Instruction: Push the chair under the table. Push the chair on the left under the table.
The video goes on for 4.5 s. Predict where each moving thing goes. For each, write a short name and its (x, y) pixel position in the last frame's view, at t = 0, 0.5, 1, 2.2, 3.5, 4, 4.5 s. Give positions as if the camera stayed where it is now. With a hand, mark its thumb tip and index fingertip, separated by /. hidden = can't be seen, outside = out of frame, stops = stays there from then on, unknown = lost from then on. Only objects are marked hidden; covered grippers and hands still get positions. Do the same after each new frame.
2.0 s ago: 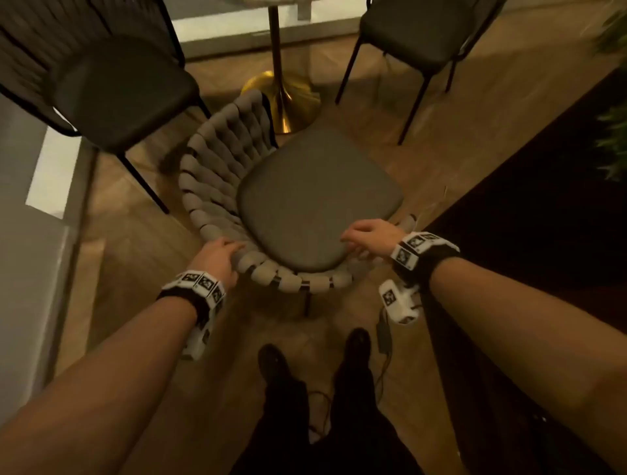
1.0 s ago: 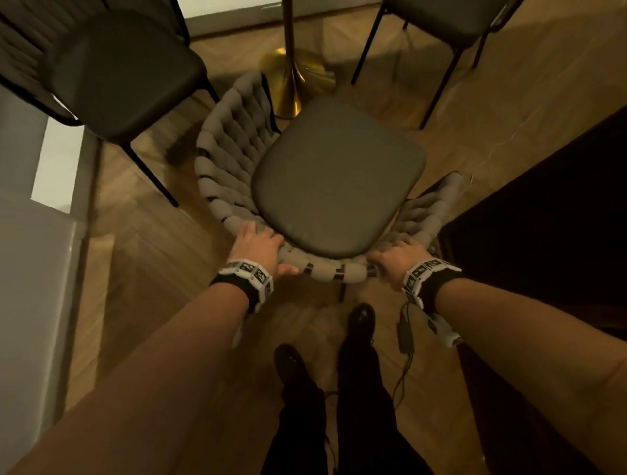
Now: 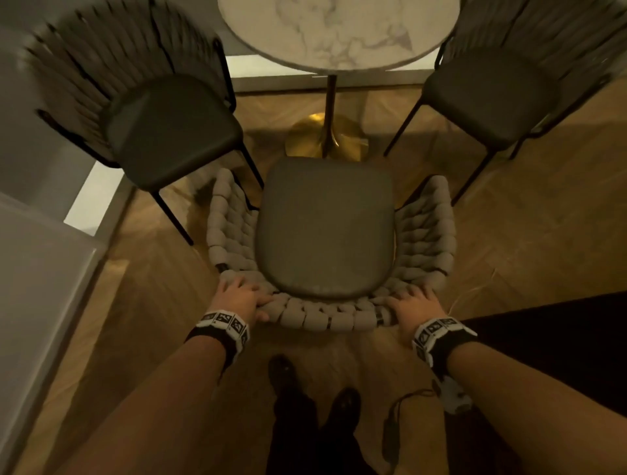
grey woven-back chair: (328, 245) (331, 224) (336, 194) (359, 179) stops
left hand: (268, 311)/(274, 292) (279, 269)/(288, 256) (296, 212)/(301, 203) unknown
right hand: (396, 328)/(379, 296) (383, 273)/(375, 260) (393, 212)/(379, 203) unknown

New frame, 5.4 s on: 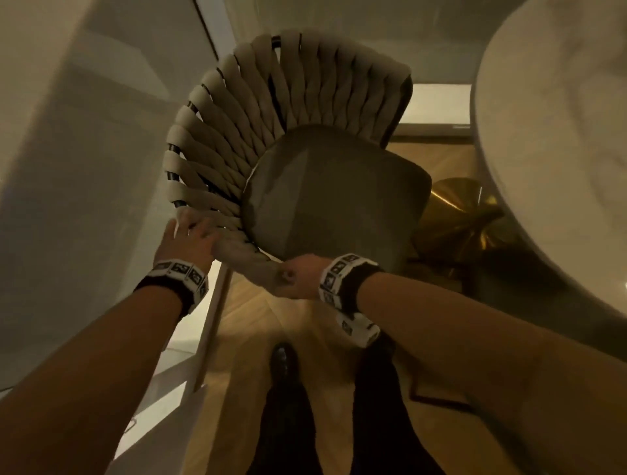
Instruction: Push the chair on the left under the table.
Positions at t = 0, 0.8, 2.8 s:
grey woven-back chair: (299, 171) (337, 179) (388, 181)
left hand: (205, 257)/(220, 224) (289, 280)/(294, 259) unknown
right hand: (276, 290)/(284, 274) (361, 299)/(355, 284) unknown

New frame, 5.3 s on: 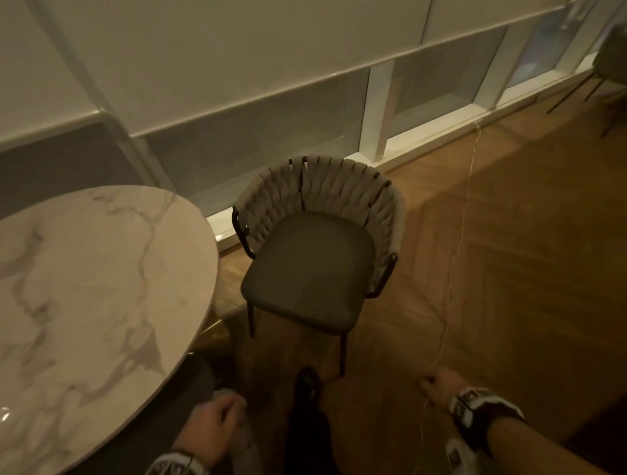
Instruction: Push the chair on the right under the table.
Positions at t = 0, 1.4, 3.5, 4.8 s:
grey woven-back chair: (318, 245) (318, 245) (276, 229) (270, 232)

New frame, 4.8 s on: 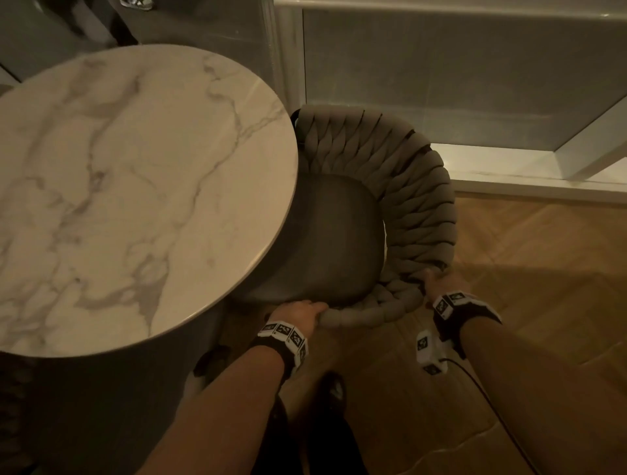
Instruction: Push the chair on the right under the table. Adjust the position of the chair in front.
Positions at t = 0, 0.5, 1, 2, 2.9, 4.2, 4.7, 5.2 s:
grey woven-back chair: (98, 406) (98, 406) (98, 406) (98, 406) (104, 418) (98, 409) (90, 416) (88, 417)
left hand: (321, 320)/(329, 306) (327, 329)/(327, 307) (322, 321)/(329, 300) outside/(19, 436) outside outside outside unknown
right hand: (423, 268)/(431, 287) (419, 279)/(433, 292) (421, 273)/(437, 282) (172, 398)/(174, 395) outside outside outside unknown

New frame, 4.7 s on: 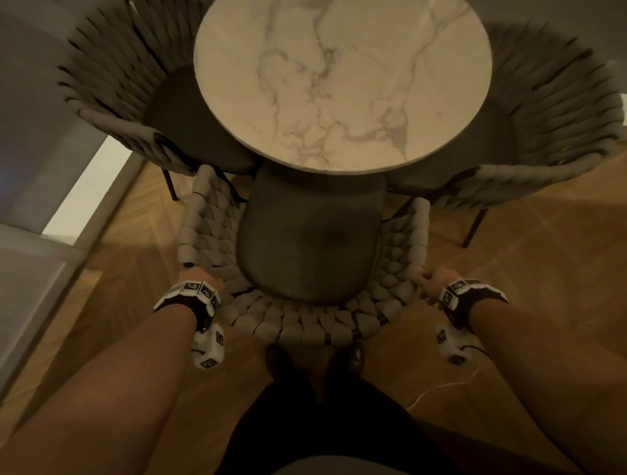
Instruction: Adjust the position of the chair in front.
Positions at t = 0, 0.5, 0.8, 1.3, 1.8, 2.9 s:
grey woven-back chair: (162, 98) (162, 98) hidden hidden hidden (126, 84)

